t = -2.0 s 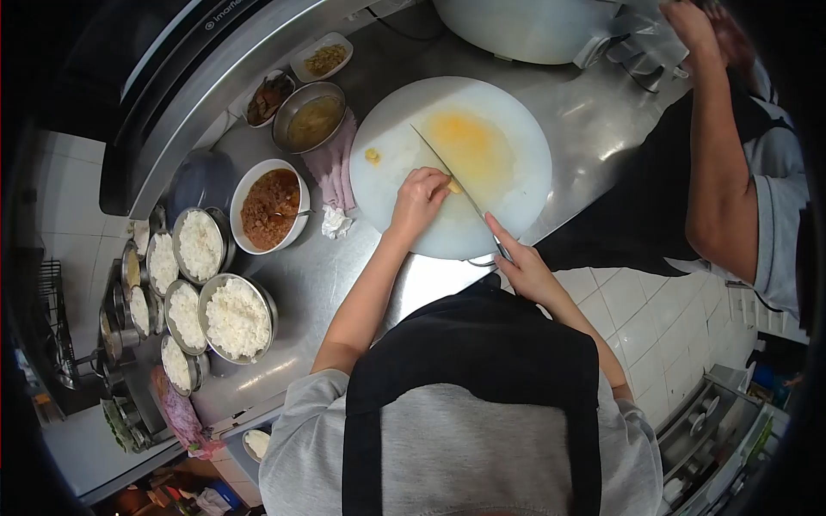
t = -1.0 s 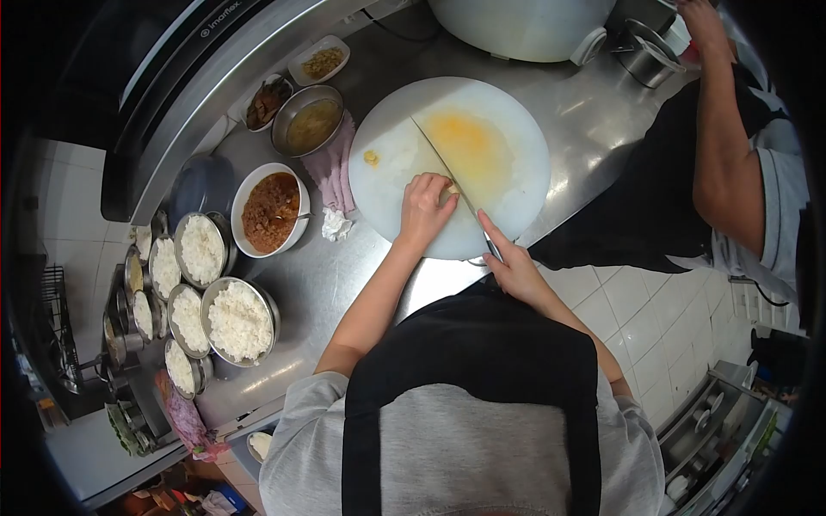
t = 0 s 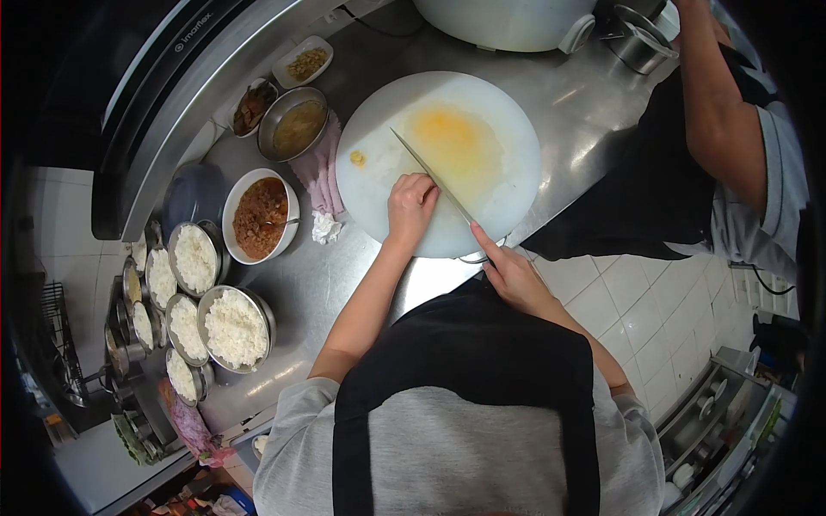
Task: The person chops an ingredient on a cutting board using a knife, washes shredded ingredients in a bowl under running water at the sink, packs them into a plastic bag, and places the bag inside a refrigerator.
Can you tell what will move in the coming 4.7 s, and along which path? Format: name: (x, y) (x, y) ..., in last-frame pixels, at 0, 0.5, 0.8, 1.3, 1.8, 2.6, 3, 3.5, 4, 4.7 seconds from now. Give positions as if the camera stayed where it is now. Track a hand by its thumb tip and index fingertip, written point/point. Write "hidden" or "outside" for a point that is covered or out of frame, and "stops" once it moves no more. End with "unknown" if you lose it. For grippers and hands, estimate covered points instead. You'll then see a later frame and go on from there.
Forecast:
chef's knife with black handle: (448, 195) (443, 185) (445, 192) (441, 187) (436, 181) (436, 186) (434, 185) (430, 181) (426, 178) (422, 176)
right hand: (491, 264)/(481, 223) (482, 245)/(469, 201) (488, 253)/(475, 210) (485, 245)/(470, 201) (480, 240)/(464, 196) stops

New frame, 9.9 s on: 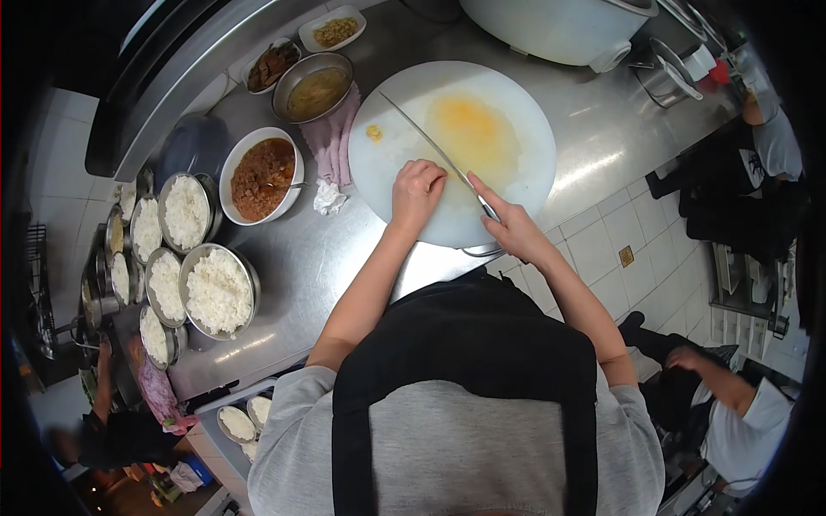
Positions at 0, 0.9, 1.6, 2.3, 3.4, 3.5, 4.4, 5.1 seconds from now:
chef's knife with black handle: (448, 159) (448, 155) (450, 157) (459, 160) (488, 137) (487, 128) (490, 130) (462, 132)
yellow ginger slices: (449, 177) (450, 176) (451, 178) (445, 181) (463, 167) (464, 169) hidden hidden
left hand: (441, 174)/(442, 171) (442, 175)/(444, 170) (442, 176)/(445, 171) (437, 179)/(438, 173) (460, 167)/(462, 159) (461, 167)/(458, 163) (309, 83)/(310, 79) (350, 76)/(356, 58)
right hand: (488, 214)/(474, 168) (484, 212)/(468, 168) (488, 213)/(474, 168) (491, 215)/(479, 171) (497, 182)/(501, 149) (494, 176)/(497, 143) (494, 170)/(498, 142) (503, 187)/(510, 155)

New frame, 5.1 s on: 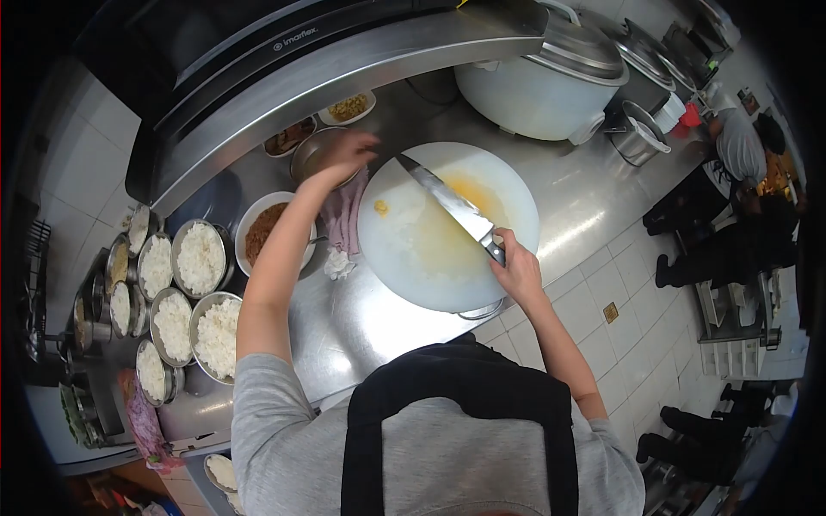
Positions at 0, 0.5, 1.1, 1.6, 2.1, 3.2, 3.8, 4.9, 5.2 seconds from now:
chef's knife with black handle: (458, 209) (448, 233) (444, 240) (449, 219) (475, 189) (479, 194) (479, 194) hidden hidden
steel bowl of shredded ginger: (320, 157) (320, 157) (320, 157) (320, 157) (330, 159) (414, 283) (397, 491) outside outside
left hand: (366, 155)/(371, 138) (430, 209)/(433, 206) (449, 220)/(450, 215) (383, 141)/(382, 136) (312, 155)/(314, 144) (357, 293)/(353, 272) outside/(393, 497) outside outside
right hand: (494, 257)/(500, 229) (494, 267)/(496, 242) (489, 270)/(490, 245) (499, 268)/(505, 242) (495, 232)/(500, 209) (453, 275)/(434, 256) (404, 469)/(372, 461) outside outside

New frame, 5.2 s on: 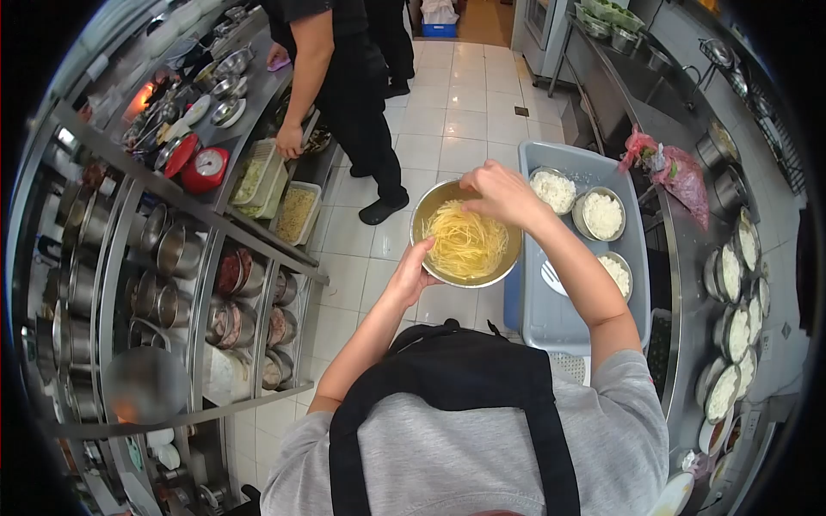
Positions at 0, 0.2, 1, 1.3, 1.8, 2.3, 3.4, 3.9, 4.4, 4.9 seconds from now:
steel bowl of shredded ginger: (466, 233) (469, 173) (487, 61) (510, 47) (559, 34) (621, 41) (666, 79) (669, 80) (666, 85) (654, 82)
left hand: (429, 233)/(442, 232) (438, 168)/(452, 176) (464, 46)/(479, 66) (490, 33)/(500, 50) (544, 23)/(553, 36) (613, 36)/(618, 48) (662, 79)/(662, 87) (666, 79)/(666, 89) (662, 82)/(662, 91) (651, 76)/(649, 85)
right hand: (469, 209)/(466, 190) (465, 178)/(467, 167) (474, 66)/(472, 66) (508, 49)/(508, 47) (564, 35)/(565, 33) (648, 52)/(649, 54) (679, 86)/(680, 88) (669, 85)/(675, 89) (661, 83)/(669, 88) (650, 78)/(657, 87)

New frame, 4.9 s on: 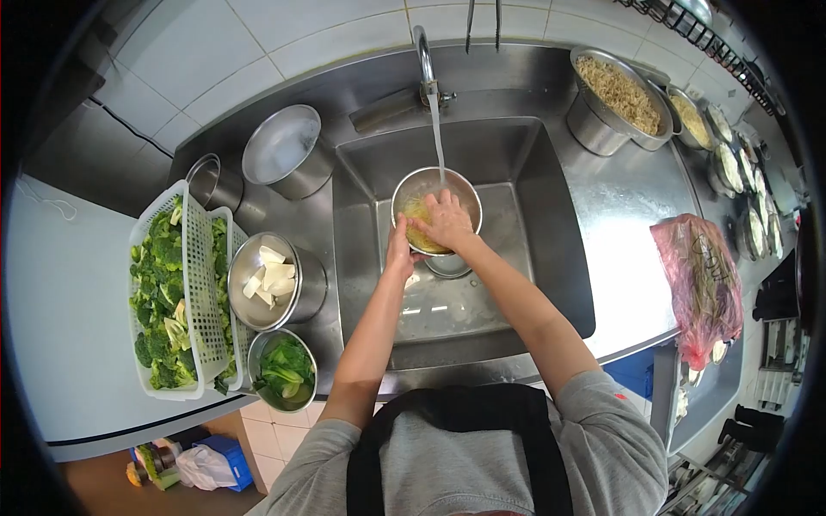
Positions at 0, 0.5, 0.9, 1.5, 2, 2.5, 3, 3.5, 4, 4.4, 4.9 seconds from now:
steel bowl of shredded ginger: (436, 212) (421, 223) (444, 222) (538, 201) (442, 133) (474, 173) (476, 150) (514, 176) (425, 169) (438, 149) (447, 158)
left hand: (399, 209)/(410, 212) (383, 223)/(397, 225) (416, 206)/(405, 203) (534, 211)/(536, 173) (407, 124)/(420, 134) (435, 164)/(454, 175) (460, 113)/(450, 107) (516, 186)/(536, 148) (390, 164)/(401, 169) (398, 153)/(407, 155) (410, 158)/(416, 161)
right hand: (412, 217)/(429, 196) (398, 223)/(418, 203) (418, 213)/(437, 201) (477, 182)/(500, 182) (420, 132)/(442, 120) (446, 179)/(466, 164) (454, 130)/(476, 137) (447, 146)/(463, 153) (425, 148)/(431, 145) (434, 172)/(432, 157) (432, 170)/(426, 157)

